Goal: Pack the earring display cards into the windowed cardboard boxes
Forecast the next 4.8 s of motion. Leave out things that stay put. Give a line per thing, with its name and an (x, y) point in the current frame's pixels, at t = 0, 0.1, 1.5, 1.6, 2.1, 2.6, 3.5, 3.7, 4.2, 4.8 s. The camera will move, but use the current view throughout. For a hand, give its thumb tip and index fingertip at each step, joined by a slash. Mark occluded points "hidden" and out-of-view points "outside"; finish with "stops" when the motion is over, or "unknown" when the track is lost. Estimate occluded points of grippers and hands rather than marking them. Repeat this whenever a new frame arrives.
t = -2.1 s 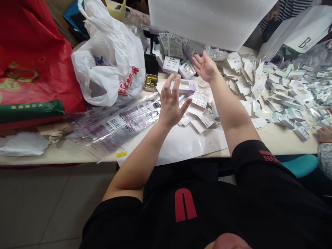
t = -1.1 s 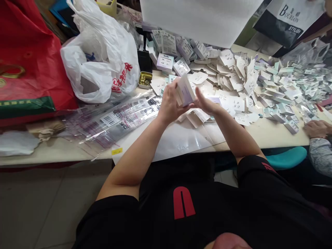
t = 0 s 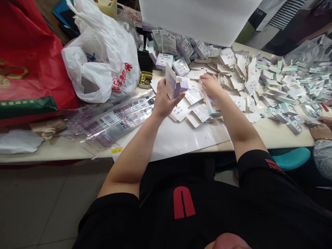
purple and teal windowed box: (174, 83) (173, 83) (187, 98) (184, 97) (183, 97) (181, 98) (186, 103) (187, 105) (192, 110) (193, 105)
white earring display card: hidden hidden (199, 101) (198, 103) (197, 101) (203, 99) (199, 110) (200, 110) (202, 114) hidden
left hand: (183, 96)/(168, 76) (181, 93)/(169, 77) (191, 117)/(194, 94) (192, 117)/(194, 96) (188, 113)/(193, 97) (186, 109)/(179, 85) (178, 101)/(185, 88) (180, 102)/(187, 91) (183, 109)/(193, 98) (198, 120)/(193, 93)
right hand: (202, 82)/(196, 81) (201, 77)/(196, 78) (201, 93)/(187, 99) (201, 93)/(187, 100) (203, 90)/(189, 99) (216, 90)/(193, 99) (199, 98)/(190, 110) (198, 98)/(192, 112) (205, 92)/(190, 114) (193, 103)/(192, 98)

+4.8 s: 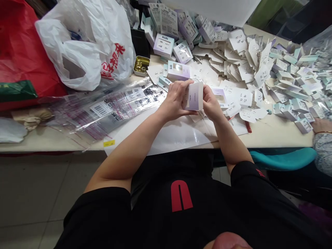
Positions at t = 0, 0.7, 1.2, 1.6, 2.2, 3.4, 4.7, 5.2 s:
purple and teal windowed box: (193, 97) (187, 91) (191, 95) (193, 97) (189, 92) (189, 94) (191, 91) (195, 92)
right hand: (193, 95)/(193, 89) (181, 107)/(186, 82) (189, 104)/(190, 84) (186, 105)/(194, 78) (183, 107)/(194, 77) (186, 108)/(191, 81) (186, 107)/(191, 78) (211, 81)/(205, 97)

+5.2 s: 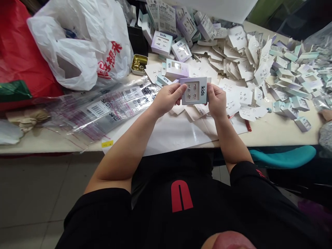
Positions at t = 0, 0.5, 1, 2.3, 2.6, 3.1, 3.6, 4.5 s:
purple and teal windowed box: (194, 91) (194, 51) hidden hidden hidden hidden hidden hidden
purple and teal windowed box: (218, 97) (218, 97) (218, 97) (169, 75) (163, 71) (165, 73) (177, 81) (181, 88)
white earring display card: hidden hidden hidden hidden (219, 49) (192, 73) (200, 86) (199, 82)
left hand: (190, 81)/(181, 98) (171, 71)/(174, 82) (176, 75)/(178, 84) (173, 74)/(175, 68) (152, 57)/(177, 72) (152, 61)/(176, 68) (170, 82)/(187, 84) (186, 118)/(191, 82)
right hand: (210, 79)/(205, 96) (204, 52)/(203, 57) (203, 65)/(200, 64) (215, 71)/(214, 70) (226, 46)/(217, 48) (208, 82)/(198, 76) (215, 75)/(183, 86) (213, 74)/(190, 79)

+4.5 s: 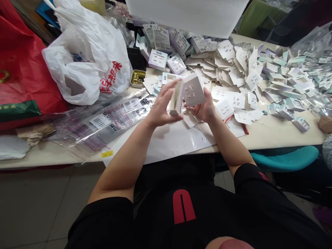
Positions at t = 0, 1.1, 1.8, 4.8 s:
purple and teal windowed box: (176, 98) (167, 92) (168, 93) (171, 88)
white earring display card: (192, 91) (194, 92) (190, 91) (199, 87)
left hand: (181, 125)/(185, 91) (153, 93)/(180, 83) (155, 94)/(178, 90) (182, 113)/(176, 80)
right hand: (204, 83)/(185, 89) (203, 83)/(184, 88) (189, 94)/(189, 89) (215, 81)/(192, 86)

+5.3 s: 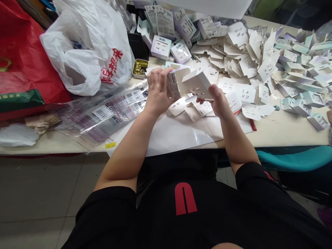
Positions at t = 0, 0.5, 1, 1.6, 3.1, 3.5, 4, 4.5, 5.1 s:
purple and teal windowed box: (175, 84) (177, 93) (176, 92) (176, 90) (181, 94) (183, 95) (183, 96) (183, 97) (182, 81)
white earring display card: (198, 83) (200, 92) (198, 92) (199, 90) (194, 94) (194, 95) hidden hidden hidden
left hand: (183, 95)/(175, 69) (181, 109)/(183, 81) (182, 108)/(183, 82) (182, 106)/(182, 79) (186, 112)/(188, 82) (188, 111)/(189, 83) (187, 113)/(189, 84) (187, 112)/(190, 84) (191, 98)/(182, 77)
right hand: (208, 85)/(191, 91) (198, 104)/(197, 79) (197, 103)/(195, 79) (198, 101)/(196, 76) (193, 96)/(188, 82) (191, 93)/(190, 88) (189, 97)/(189, 90) (189, 97)/(189, 89) (195, 85)/(197, 89)

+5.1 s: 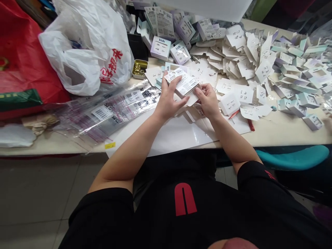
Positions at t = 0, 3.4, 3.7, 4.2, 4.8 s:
purple and teal windowed box: (182, 82) (193, 106) (188, 96) (189, 97) (191, 98)
left hand: (191, 99)/(182, 77) (199, 125)/(200, 91) (195, 113)/(192, 85) stops

